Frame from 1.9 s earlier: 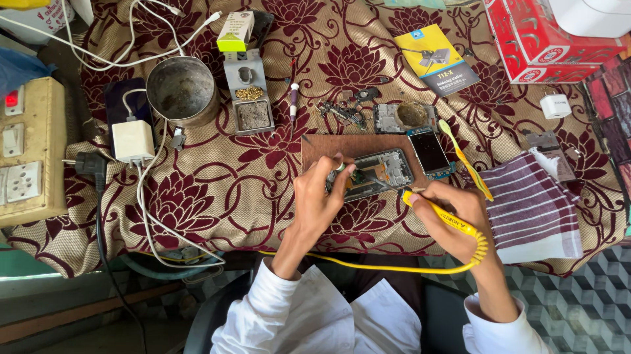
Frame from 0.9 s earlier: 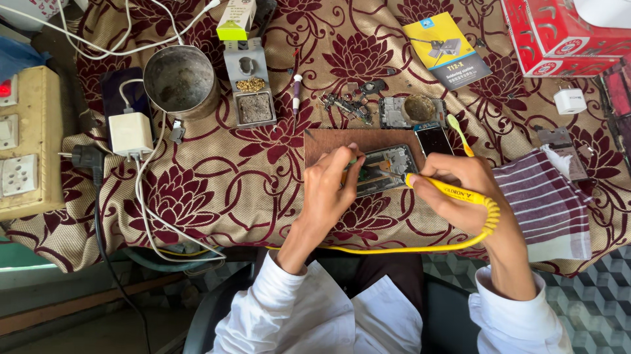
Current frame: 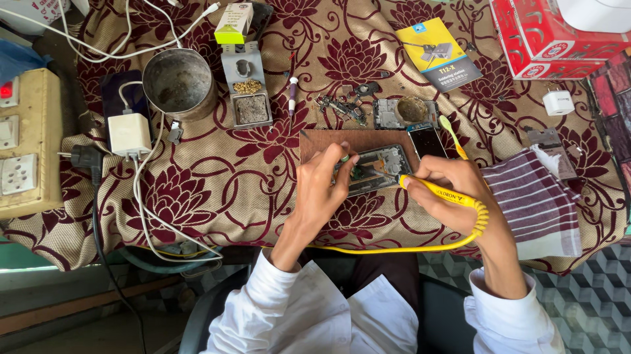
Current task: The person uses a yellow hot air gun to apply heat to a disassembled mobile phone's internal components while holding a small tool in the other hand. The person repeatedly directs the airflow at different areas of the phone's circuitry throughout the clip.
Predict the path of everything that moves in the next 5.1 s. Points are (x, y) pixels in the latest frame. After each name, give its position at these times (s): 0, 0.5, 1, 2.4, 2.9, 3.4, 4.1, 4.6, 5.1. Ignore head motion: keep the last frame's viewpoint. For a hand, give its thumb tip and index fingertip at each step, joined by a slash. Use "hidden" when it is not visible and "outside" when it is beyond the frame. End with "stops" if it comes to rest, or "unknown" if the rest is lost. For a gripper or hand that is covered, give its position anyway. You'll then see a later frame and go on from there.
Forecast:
yellow soldering iron with coiled cord: (433, 190) (431, 191) (428, 199) (427, 201) (442, 181) (440, 194) (438, 196) (431, 198) (439, 190)
right hand: (408, 186)/(419, 193) (407, 190)/(420, 196) (407, 192)/(420, 200) (410, 189)/(419, 202) (423, 166)/(430, 186) (424, 186)/(429, 196) (424, 186)/(431, 200) (411, 195)/(419, 199) (418, 180)/(438, 199)

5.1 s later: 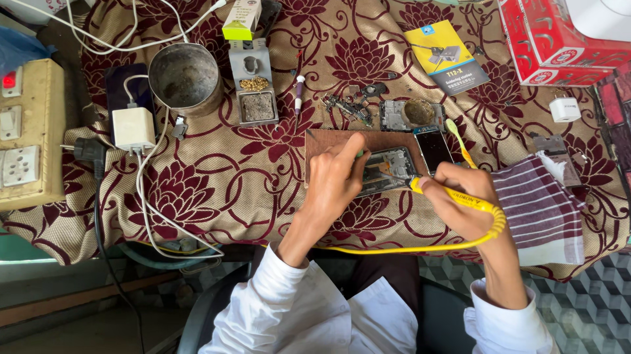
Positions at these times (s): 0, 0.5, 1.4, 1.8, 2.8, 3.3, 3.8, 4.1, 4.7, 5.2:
yellow soldering iron with coiled cord: (444, 193) (435, 194) (455, 177) (446, 192) (446, 212) (443, 212) (441, 218) (436, 219) (399, 248) (418, 231)
right hand: (423, 182)/(443, 201) (413, 192)/(421, 199) (436, 171)/(444, 190) (424, 195)/(426, 194) (431, 212)/(434, 197) (438, 210)/(438, 198) (438, 217)/(436, 207) (431, 215)/(431, 208) (393, 243)/(396, 238) (412, 221)/(416, 229)

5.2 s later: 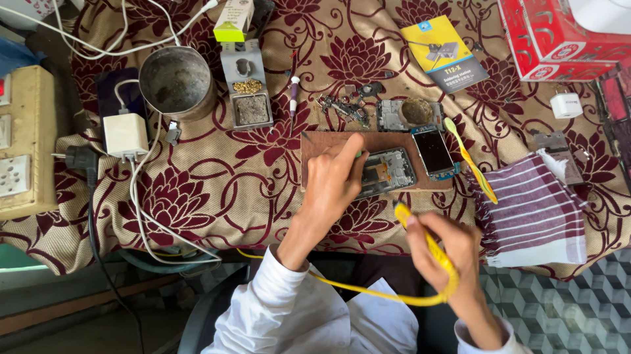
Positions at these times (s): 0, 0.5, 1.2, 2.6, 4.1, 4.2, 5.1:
yellow soldering iron with coiled cord: (418, 233) (433, 229) (433, 210) (436, 194) stops
small green-handled screwdriver: (359, 155) (358, 155) (359, 156) (359, 154) (357, 153) (356, 153) (350, 145)
left hand: (363, 154)/(356, 152) (363, 154)/(356, 152) (364, 153)/(358, 151) (364, 152)/(356, 150) (361, 152)/(356, 144) (360, 152)/(356, 143) (353, 133)/(344, 128)
right hand: (413, 223)/(416, 231) (427, 221)/(427, 225) (428, 200)/(426, 210) (421, 187)/(429, 202) (418, 186)/(434, 199) (419, 187)/(436, 200) (420, 192)/(435, 200)

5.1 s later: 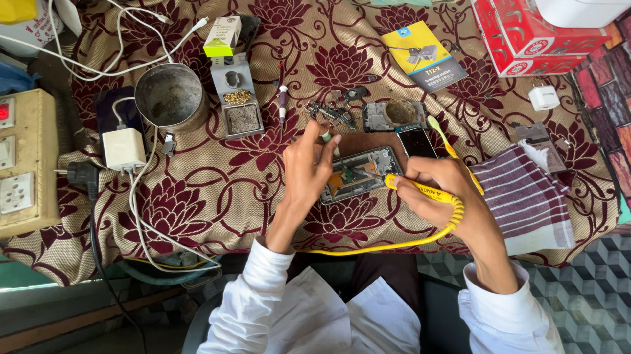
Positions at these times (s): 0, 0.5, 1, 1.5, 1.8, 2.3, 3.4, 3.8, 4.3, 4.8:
yellow soldering iron with coiled cord: (413, 187) (413, 187) (413, 187) (421, 188) (425, 194) (418, 210) (411, 234) (412, 240) (402, 239) (394, 235)
right hand: (399, 185)/(414, 193) (399, 185)/(415, 192) (400, 185)/(417, 192) (407, 185)/(418, 196) (413, 192)/(418, 201) (406, 209)/(414, 217) (408, 231)/(412, 230) (408, 237)/(414, 237) (394, 237)/(400, 238) (389, 233)/(393, 234)

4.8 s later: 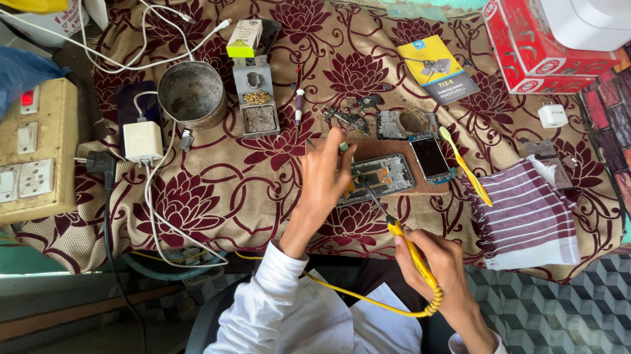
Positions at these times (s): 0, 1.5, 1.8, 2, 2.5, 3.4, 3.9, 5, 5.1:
yellow soldering iron with coiled cord: (404, 243) (402, 252) (417, 244) (418, 244) (405, 238) (436, 204) (434, 211) stops
right hand: (399, 241)/(403, 242) (398, 250)/(403, 243) (413, 244)/(417, 239) (414, 242)/(419, 234) (398, 235)/(402, 233) (430, 197)/(429, 211) (427, 207)/(428, 218) (424, 212)/(422, 209) (424, 213)/(422, 211)

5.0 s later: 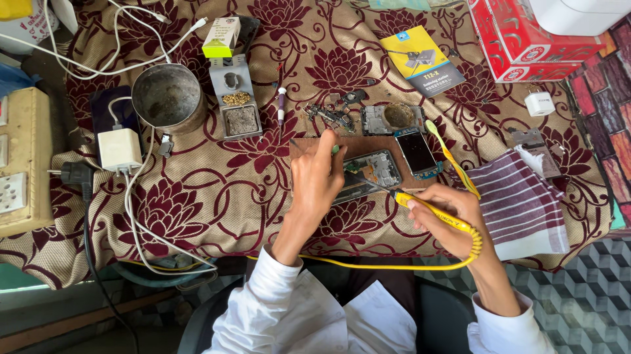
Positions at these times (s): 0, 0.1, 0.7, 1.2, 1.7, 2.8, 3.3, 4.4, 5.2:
yellow soldering iron with coiled cord: (425, 207) (425, 208) (433, 202) (425, 208) (428, 203) (455, 193) (468, 149) (464, 190) (425, 215)
right hand: (414, 209)/(412, 206) (414, 210)/(412, 208) (425, 192)/(420, 203) (413, 209)/(413, 210) (421, 195)/(420, 209) (452, 185)/(451, 194) (465, 136)/(463, 148) (465, 183)/(461, 193) (422, 209)/(419, 216)

